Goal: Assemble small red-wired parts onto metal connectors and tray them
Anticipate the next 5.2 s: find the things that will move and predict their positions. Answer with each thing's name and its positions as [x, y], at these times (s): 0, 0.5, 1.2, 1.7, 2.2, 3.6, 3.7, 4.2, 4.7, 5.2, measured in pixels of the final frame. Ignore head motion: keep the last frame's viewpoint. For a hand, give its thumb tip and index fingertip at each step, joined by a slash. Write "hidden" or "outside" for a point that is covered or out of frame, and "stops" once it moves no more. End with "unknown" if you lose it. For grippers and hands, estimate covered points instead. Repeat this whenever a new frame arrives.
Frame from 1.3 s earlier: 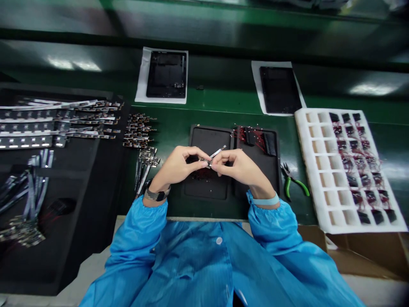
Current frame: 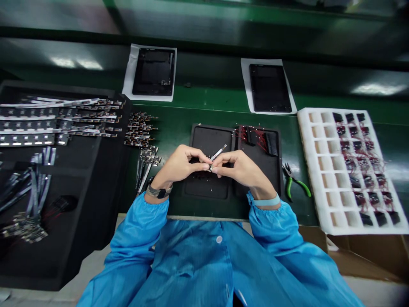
flex ribbon cable with connector board: [215, 156] [219, 160] [277, 92] [228, 81] stops
flex ribbon cable with connector board: hidden hidden hidden [188, 173] [169, 177] [221, 140] [223, 139] [219, 138] [219, 145] [223, 146]
small red-wired part: [210, 168] [201, 159] hidden hidden hidden hidden hidden hidden hidden hidden
small red-wired part: hidden hidden hidden hidden [246, 145] [217, 158] stops
left hand: [210, 167]/[212, 164] [203, 158]/[199, 153] [266, 92]/[268, 93] [220, 98]/[217, 96] [157, 196]/[154, 185] [216, 149]/[213, 146] [216, 150]/[213, 147] [215, 150]/[211, 147] [216, 150]/[213, 148] [219, 154]/[216, 152]
right hand: [211, 170]/[213, 171] [242, 147]/[241, 143] [251, 144]/[250, 141] [258, 141]/[253, 142] [258, 140]/[255, 137] [221, 156]/[217, 161] [220, 157]/[217, 162] [221, 155]/[215, 159] [218, 161]/[216, 164] [218, 160]/[217, 164]

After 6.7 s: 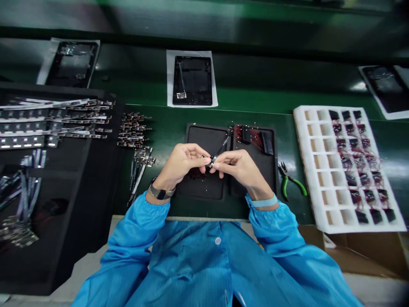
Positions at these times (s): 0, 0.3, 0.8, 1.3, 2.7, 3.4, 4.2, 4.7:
flex ribbon cable with connector board: [220, 148] [220, 148] [187, 98] [196, 115] [199, 142] [208, 161] [208, 169] [207, 170]
small red-wired part: [212, 164] [212, 164] [164, 137] [171, 137] hidden hidden hidden hidden
small red-wired part: hidden hidden hidden [203, 162] [209, 157] [210, 157] [208, 165] [207, 167]
left hand: [214, 161]/[210, 158] [214, 161]/[210, 158] [162, 132]/[159, 128] [168, 133]/[167, 129] [182, 135]/[181, 132] [204, 156]/[205, 150] [205, 165]/[208, 165] [205, 168]/[208, 165]
right hand: [212, 166]/[212, 168] [211, 167]/[212, 168] [211, 162]/[211, 161] [202, 164]/[206, 162] [211, 157]/[209, 158] [213, 158]/[211, 161] [210, 169]/[210, 173] [208, 169]/[209, 173]

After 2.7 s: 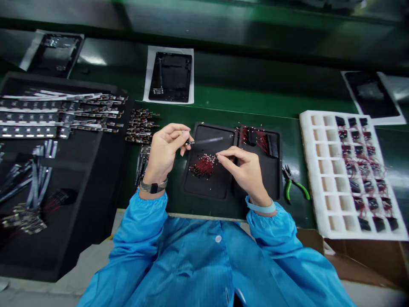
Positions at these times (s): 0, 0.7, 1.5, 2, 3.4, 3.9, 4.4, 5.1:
flex ribbon cable with connector board: [203, 142] [211, 161] [211, 169] [210, 170] [192, 142] [312, 96] [306, 89] [306, 89]
small red-wired part: [216, 156] [217, 157] [214, 164] [213, 166] hidden hidden hidden hidden
left hand: [192, 133]/[190, 130] [211, 155]/[212, 149] [211, 164]/[214, 164] [212, 167]/[214, 165] [243, 140]/[244, 135] [382, 78]/[390, 77] [345, 103]/[338, 103] [157, 160]/[156, 152]
right hand: [218, 156]/[216, 158] [220, 157]/[218, 160] [216, 168]/[215, 173] [214, 168]/[214, 172] [267, 147]/[261, 149] [280, 143]/[273, 148] [281, 145]/[275, 149] [265, 151]/[273, 145]

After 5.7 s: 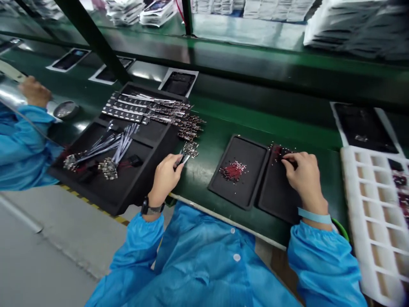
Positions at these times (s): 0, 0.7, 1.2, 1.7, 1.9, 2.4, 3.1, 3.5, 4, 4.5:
flex ribbon cable with connector board: hidden [183, 158] [202, 150] [200, 167] [203, 155] [260, 151] [261, 156] [259, 156] [267, 159] [268, 160]
small red-wired part: hidden [280, 171] [273, 167] [268, 168] [267, 168] [255, 166] [255, 166] [256, 166] [257, 169] [258, 171]
left hand: [181, 165]/[184, 157] [182, 156]/[186, 153] [190, 148]/[185, 141] [181, 163]/[177, 161] [186, 156]/[183, 149] [258, 154]/[246, 151] [258, 160]/[247, 157] [259, 162]/[248, 159] [260, 165]/[249, 161] [263, 166]/[250, 162]
right hand: [284, 161]/[283, 160] [291, 162]/[290, 161] [279, 167]/[275, 168] [272, 169]/[269, 170] [270, 169]/[267, 170] [258, 167]/[254, 169] [259, 169]/[255, 171] [258, 169]/[254, 171] [257, 171]/[256, 173] [259, 172]/[256, 174]

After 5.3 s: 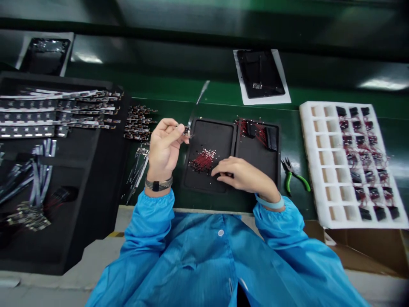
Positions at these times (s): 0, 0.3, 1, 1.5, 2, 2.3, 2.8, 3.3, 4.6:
flex ribbon cable with connector board: [196, 107] [196, 122] [210, 125] [211, 128] [207, 132] [207, 129] [216, 159] [217, 161] [218, 163]
small red-wired part: hidden hidden [210, 156] [214, 157] [213, 158] [216, 155] [220, 158] [219, 160] [218, 164]
left hand: [188, 126]/[175, 125] [192, 126]/[180, 126] [187, 124]/[183, 122] [187, 124]/[185, 123] [190, 126]/[185, 127] [191, 127]/[188, 127] [217, 154]/[217, 151] [219, 159]/[220, 159] [218, 162]/[220, 163]
right hand: [219, 177]/[213, 177] [210, 180]/[210, 184] [217, 156]/[216, 154] [217, 156]/[216, 157] [216, 159]/[216, 157] [219, 157]/[218, 158] [222, 161]/[223, 161] [219, 163]/[220, 164] [217, 167]/[219, 168]

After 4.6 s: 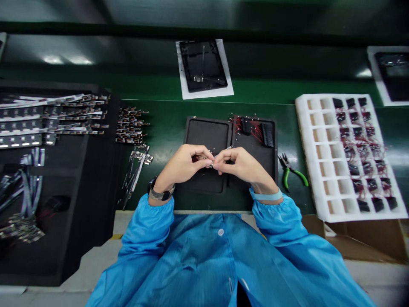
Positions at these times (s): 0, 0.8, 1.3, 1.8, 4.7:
flex ribbon cable with connector board: [213, 163] [210, 166] [210, 165] [278, 138] outside
left hand: [213, 162]/[215, 163] [213, 165]/[213, 161] [211, 163]/[213, 160] [222, 122]/[224, 110] [138, 174]/[139, 167]
right hand: [212, 167]/[214, 168] [212, 170]/[213, 169] [211, 167]/[212, 166] [240, 153]/[236, 157] [264, 160]/[256, 149]

